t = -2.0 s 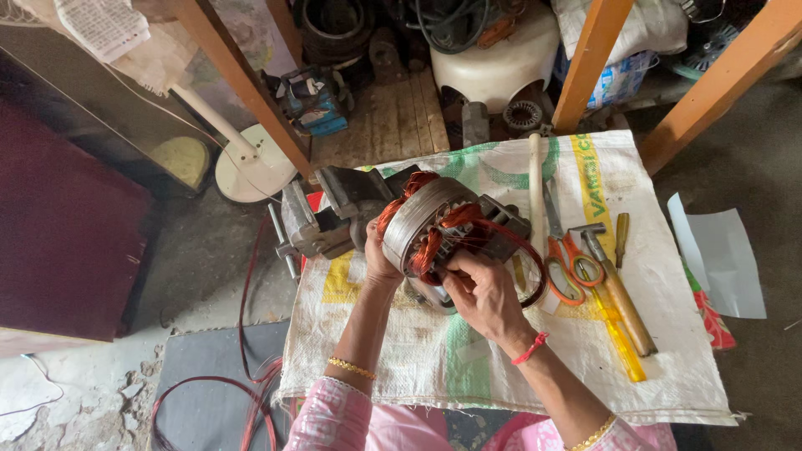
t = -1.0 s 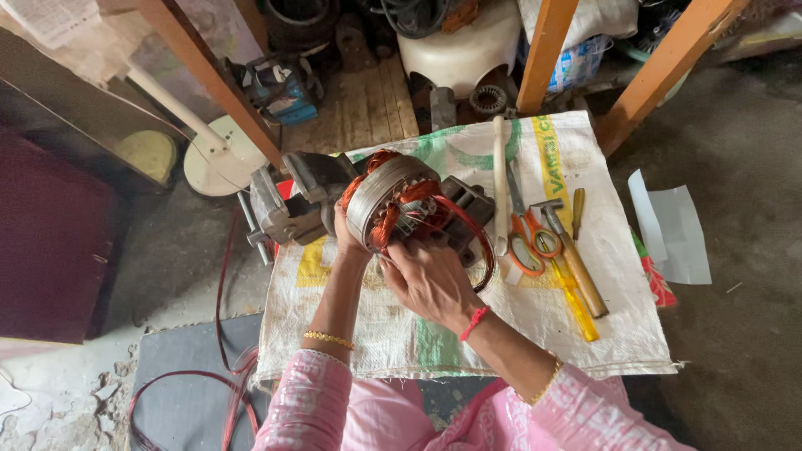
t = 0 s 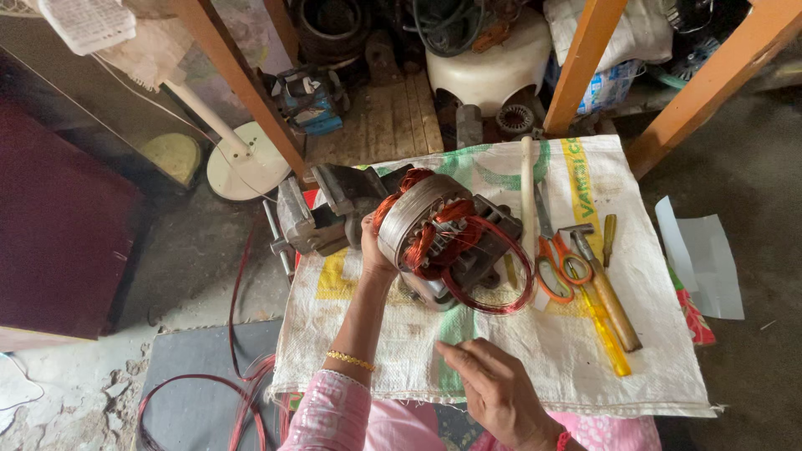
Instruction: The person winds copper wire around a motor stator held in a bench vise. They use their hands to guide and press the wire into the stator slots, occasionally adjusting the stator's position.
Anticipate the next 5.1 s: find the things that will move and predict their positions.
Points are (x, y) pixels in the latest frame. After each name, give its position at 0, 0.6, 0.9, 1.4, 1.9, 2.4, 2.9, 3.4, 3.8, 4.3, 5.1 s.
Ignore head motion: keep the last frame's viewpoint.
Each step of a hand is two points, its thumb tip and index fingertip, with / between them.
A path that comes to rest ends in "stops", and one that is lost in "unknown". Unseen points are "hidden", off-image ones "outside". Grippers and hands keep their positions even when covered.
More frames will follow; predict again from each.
loop of copper wire: (490, 267) (496, 257) (497, 252) (498, 254) (496, 261) (488, 263) (489, 251) (488, 251) (501, 260) stops
small white insulation paper: hidden hidden hidden hidden hidden hidden hidden hidden (468, 273) (480, 299) (451, 347)
left hand: (386, 209)/(399, 205) (391, 208)/(401, 204) (393, 210)/(403, 205) (392, 208)/(402, 203) (391, 210)/(401, 206) (393, 210)/(403, 204) (393, 210)/(405, 202) (391, 211)/(404, 201) (387, 214)/(402, 205) (472, 338)/(472, 321) (461, 351)/(464, 354)
right hand: (461, 358)/(449, 345) (458, 257)/(450, 248) (460, 248)/(444, 240) (453, 251)/(442, 245) (452, 249)/(438, 241) (455, 248)/(427, 245) (449, 266)/(434, 260) (454, 251)/(442, 241) (474, 282)/(474, 261) (483, 310)/(486, 286) (483, 359)/(466, 335)

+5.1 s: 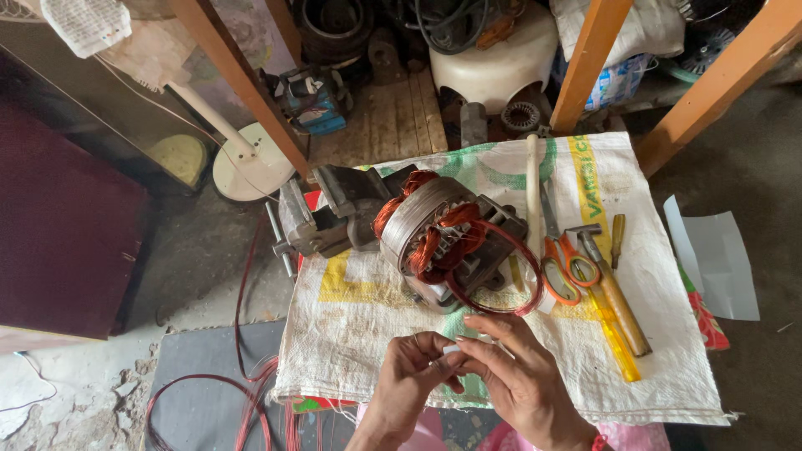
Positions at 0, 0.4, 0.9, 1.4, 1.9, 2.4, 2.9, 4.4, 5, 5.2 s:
small white insulation paper: (451, 351) (451, 338) (446, 266) (453, 259) hidden hidden hidden hidden (592, 291) (581, 296)
left hand: (461, 354)/(465, 357) (448, 338)/(447, 328) (367, 280)/(369, 276) (384, 234)/(388, 223) (385, 234)/(390, 227) (387, 234)/(381, 220) (401, 220)/(386, 215) stops
right hand: (485, 362)/(466, 338) (468, 343)/(466, 328) (455, 270)/(458, 270) (446, 261)/(445, 257) (442, 257)/(441, 254) (439, 262)/(446, 254) (446, 263)/(453, 241) (445, 257)/(442, 254) (580, 294)/(587, 287) (537, 306)/(538, 299)

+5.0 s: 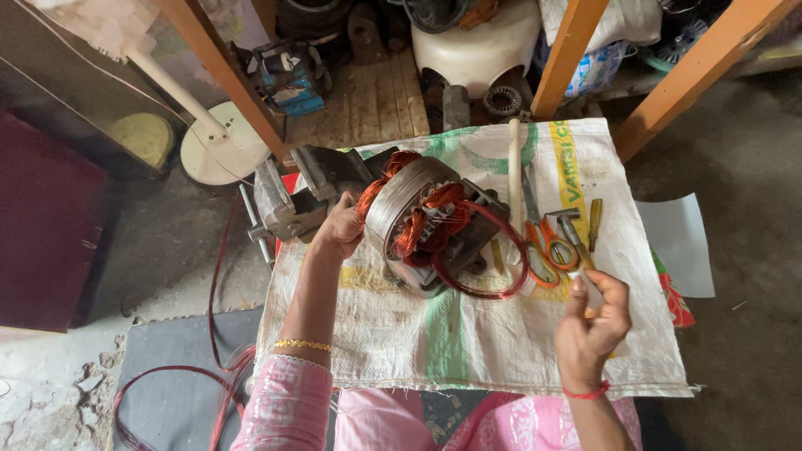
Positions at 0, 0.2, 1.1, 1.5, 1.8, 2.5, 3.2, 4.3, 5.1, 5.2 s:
small white insulation paper: (574, 274) (565, 279) (517, 303) stops
small flat wooden stick: (497, 256) (497, 256) (538, 275) (456, 260) (430, 234) (430, 232) (431, 229) (426, 229) (429, 235) (429, 236)
left hand: (382, 208)/(365, 201) (383, 208)/(366, 202) (379, 204)/(362, 199) (381, 211)/(366, 198) (380, 207)/(367, 199) (384, 210)/(380, 194) (381, 209)/(374, 199) (383, 213)/(387, 208) (375, 203)/(376, 193) (373, 200)/(377, 192)
right hand: (562, 277)/(569, 270) (520, 290)/(520, 282) (524, 274)/(529, 267) (433, 251)/(436, 250) (430, 244)/(434, 241) (416, 246)/(423, 246) (431, 244)/(439, 234) (427, 242)/(434, 239) (431, 251)/(437, 261) (433, 248)/(430, 247)

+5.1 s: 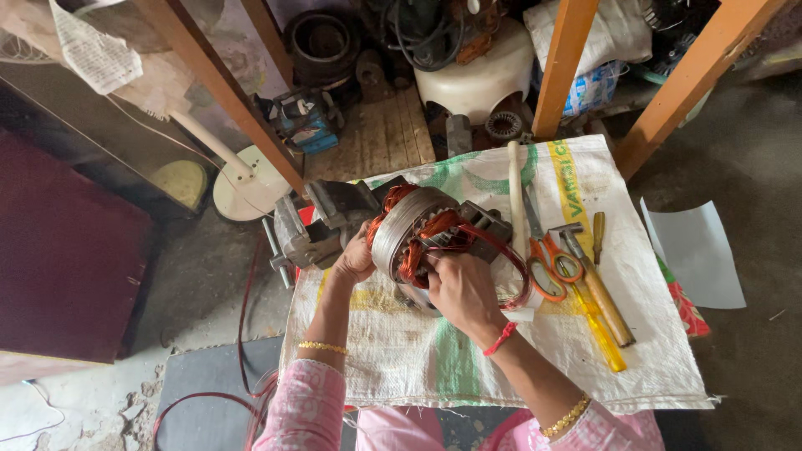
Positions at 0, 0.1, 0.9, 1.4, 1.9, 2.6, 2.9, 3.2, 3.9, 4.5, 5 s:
small white insulation paper: (520, 314) (520, 314) (520, 314) (520, 314) (520, 314) (520, 314) (520, 314) (520, 314) (520, 314) (504, 321) (503, 323)
small flat wooden stick: (432, 257) (432, 258) (433, 256) (440, 251) (438, 254) (482, 322) (546, 305) (561, 318) stops
left hand: (387, 231)/(388, 222) (385, 227)/(389, 220) (392, 235)/(393, 220) (401, 239)/(402, 219) (397, 235)/(404, 221) (395, 233)/(398, 216) (397, 236)/(398, 215) (396, 235)/(398, 215) (396, 240)/(398, 223) stops
right hand: (437, 272)/(443, 282) (437, 268)/(435, 268) (439, 264)/(441, 263) (442, 258)/(436, 252) (435, 264)/(444, 264) (499, 345)/(494, 327) (543, 303)/(554, 285) (458, 317)/(440, 303) (530, 241)/(515, 237) (509, 327)/(507, 314) (509, 329)/(508, 316)

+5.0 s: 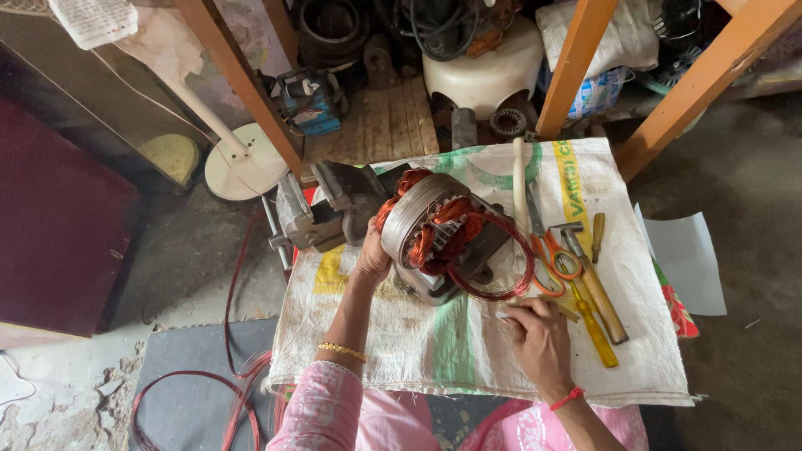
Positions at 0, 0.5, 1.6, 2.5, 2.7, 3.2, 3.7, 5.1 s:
right hand: (509, 319)/(509, 307) (510, 324)/(510, 313) (456, 258)/(449, 248) (457, 250)/(459, 247) (456, 248)/(456, 248) (449, 250)/(449, 254) (448, 248)/(455, 254) (434, 259)/(433, 260)

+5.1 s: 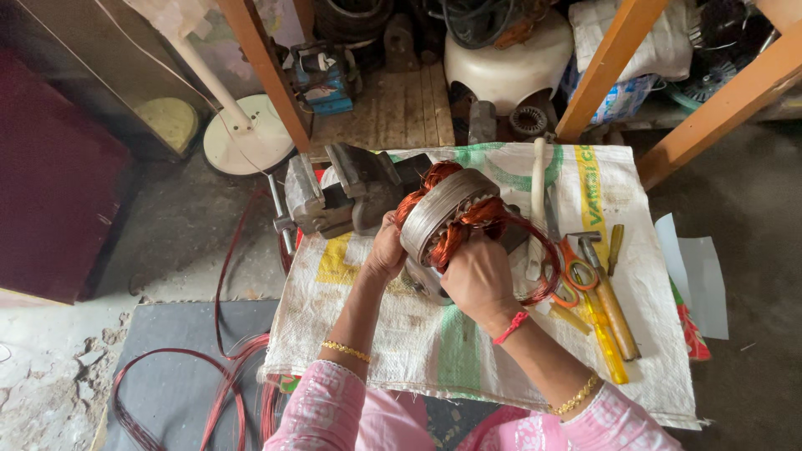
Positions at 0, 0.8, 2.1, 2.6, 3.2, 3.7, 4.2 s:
loop of copper wire: (524, 258) (530, 257) (527, 264) (534, 265) (531, 272) (522, 285) (522, 282)
left hand: (415, 212)/(422, 210) (417, 214)/(429, 212) (414, 209)/(426, 201) (415, 205)/(431, 201) (419, 217)/(421, 213) (431, 206)/(433, 204) (428, 218)/(437, 207)
right hand: (456, 262)/(455, 262) (470, 256)/(465, 250) (469, 259)/(457, 256) (466, 261)/(457, 251) (542, 269)/(561, 239) (542, 252)/(537, 236) (493, 227)/(528, 186)

